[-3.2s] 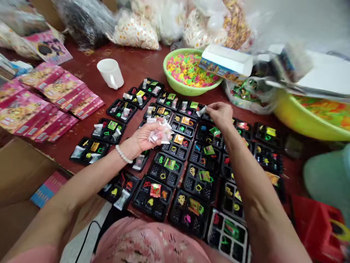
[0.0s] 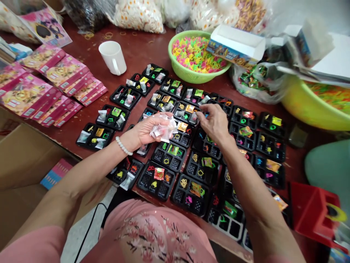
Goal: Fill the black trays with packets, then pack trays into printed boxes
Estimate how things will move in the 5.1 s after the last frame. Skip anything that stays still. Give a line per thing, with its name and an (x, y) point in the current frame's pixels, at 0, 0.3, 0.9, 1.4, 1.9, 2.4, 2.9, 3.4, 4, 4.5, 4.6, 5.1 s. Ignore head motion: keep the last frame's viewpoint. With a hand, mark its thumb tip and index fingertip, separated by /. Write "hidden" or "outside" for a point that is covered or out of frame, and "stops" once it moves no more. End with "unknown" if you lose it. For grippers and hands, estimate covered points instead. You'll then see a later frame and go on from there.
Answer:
bunch of small white packets: (163, 127) (167, 130) (162, 128) (159, 123) (157, 121) (157, 127) (151, 126) (158, 131) (149, 130) (143, 129) (143, 128) (149, 144)
small white packet: hidden hidden hidden hidden hidden (168, 127) (186, 138) hidden hidden (181, 139) stops
small white packet: hidden hidden hidden hidden hidden hidden hidden (163, 133) (158, 150) (158, 150) (158, 150) hidden
small white packet: hidden hidden hidden hidden hidden hidden hidden hidden (168, 133) (170, 145) (171, 148) (173, 162)
small white packet: hidden hidden hidden hidden hidden hidden hidden hidden hidden (147, 166) (143, 174) (143, 179)
left hand: (169, 123)/(170, 115) (173, 127)/(173, 116) (168, 128)/(167, 116) (165, 122)/(162, 112) (163, 120)/(159, 108) (164, 127)/(161, 113) (158, 126)/(155, 115) (165, 124)/(163, 113) (156, 129)/(154, 117) (149, 132)/(152, 116) (147, 132)/(151, 115) (155, 150)/(165, 133)
right hand: (195, 112)/(195, 110) (174, 119)/(174, 117) (173, 119)/(174, 115) (162, 122)/(166, 116) (174, 123)/(176, 122) (166, 121)/(166, 124) (186, 134)/(185, 131) (163, 136)/(159, 136) (164, 140)/(160, 134) (152, 163)/(149, 163) (146, 171)/(146, 172) (159, 141)/(155, 133)

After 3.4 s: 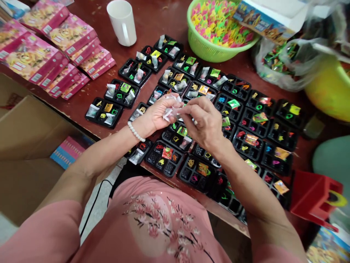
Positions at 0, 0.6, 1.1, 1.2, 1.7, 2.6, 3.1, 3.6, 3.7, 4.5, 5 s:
bunch of small white packets: (172, 110) (164, 108) (157, 107) (157, 105) (164, 121) (169, 117) (173, 129) (187, 126) (188, 122) (187, 138) (194, 150)
small white packet: (178, 112) (169, 131) (169, 131) (169, 131) hidden hidden hidden hidden hidden hidden hidden
small white packet: hidden (181, 114) (183, 127) (183, 129) (184, 143) (184, 143) (184, 143) (184, 143) (184, 143) hidden hidden
small white packet: hidden hidden (160, 144) (154, 152) (153, 156) stops
small white packet: hidden hidden hidden hidden (173, 119) (171, 154) (170, 169) stops
small white packet: hidden hidden hidden hidden hidden hidden (187, 128) (203, 125) (224, 123) (188, 175) (188, 175)
left hand: (181, 101)/(179, 91) (172, 106)/(169, 94) (163, 109)/(166, 94) (161, 109)/(165, 93) (171, 127)/(181, 111) (177, 122)/(182, 111) (185, 134)/(187, 128) (196, 126)/(205, 120) (196, 125)/(205, 117) (200, 148)/(205, 138) (212, 157)/(217, 147)
right hand: (181, 112)/(176, 113) (179, 118)/(175, 112) (166, 140)/(161, 141) (159, 149)/(157, 150) (177, 117)/(172, 108) (173, 163)/(170, 166) (186, 134)/(183, 125) (212, 124)/(207, 123) (231, 119)/(226, 121) (198, 154)/(197, 153) (237, 154)/(234, 156)

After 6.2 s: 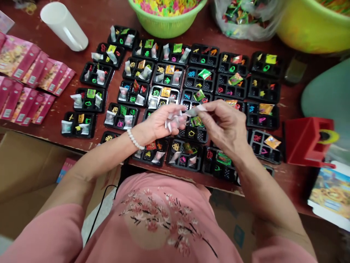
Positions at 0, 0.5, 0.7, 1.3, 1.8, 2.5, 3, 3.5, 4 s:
bunch of small white packets: (173, 120) (170, 115) (180, 124) (180, 119) (186, 132) (181, 111) (186, 108) (183, 105) (190, 111)
small white packet: (194, 111) (184, 131) stops
small white packet: hidden hidden (190, 123) (206, 135) hidden hidden (202, 138) stops
right hand: (197, 114)/(193, 113) (190, 123)/(189, 115) (188, 126)/(185, 117) (214, 134)/(204, 128) (194, 121)/(189, 116) (188, 106)/(187, 101) (194, 107)/(192, 106) (212, 100)/(205, 102) (195, 93)/(193, 96)

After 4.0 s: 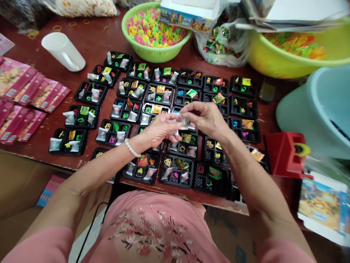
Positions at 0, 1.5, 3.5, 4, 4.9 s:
bunch of small white packets: (178, 127) (174, 116) hidden hidden hidden
left hand: (184, 124)/(181, 120) (173, 103)/(176, 102) (191, 81)/(185, 81) (198, 82)/(195, 79) (330, 55)/(329, 72)
right hand: (181, 112)/(180, 113) (183, 107)/(180, 105) unknown

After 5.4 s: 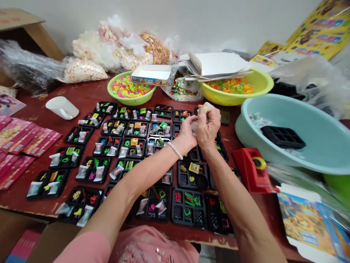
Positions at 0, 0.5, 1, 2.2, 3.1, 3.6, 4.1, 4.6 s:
bunch of small white packets: (200, 118) (154, 118) (128, 122) (117, 131) (122, 129) (151, 138) (161, 133) (161, 138)
small white packet: hidden hidden hidden hidden hidden (152, 123) (190, 118) (192, 117)
left hand: (197, 115)/(198, 116) (154, 109)/(158, 108) (130, 116)/(133, 110) (124, 124)/(124, 121) (132, 123)/(131, 122) (161, 133)/(160, 132) (165, 133)/(165, 129) (166, 132)/(168, 129)
right hand: (203, 109)/(197, 108) (173, 96)/(172, 101) (174, 110)/(173, 112) (153, 118)/(156, 113) (155, 105)/(156, 104) (150, 119)/(152, 123) (190, 113)/(189, 112) (179, 120)/(179, 118)

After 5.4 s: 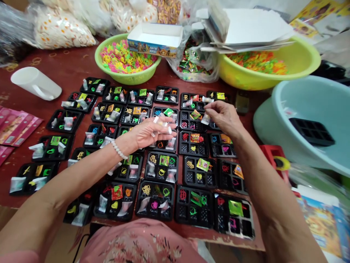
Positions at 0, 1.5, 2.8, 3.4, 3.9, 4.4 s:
bunch of small white packets: (163, 126) (156, 129) hidden (163, 140) (172, 142) (189, 141)
small white packet: (206, 118) hidden hidden (201, 125) stops
left hand: (170, 131)/(172, 120) (162, 127)/(164, 120) (186, 137)/(185, 130) (169, 144)/(174, 127) (181, 131)/(187, 128) (192, 127)/(196, 128)
right hand: (206, 111)/(203, 110) (181, 108)/(176, 108) (184, 133)/(182, 131) (189, 138)/(183, 138) (177, 144)/(174, 138) (199, 139)/(197, 139)

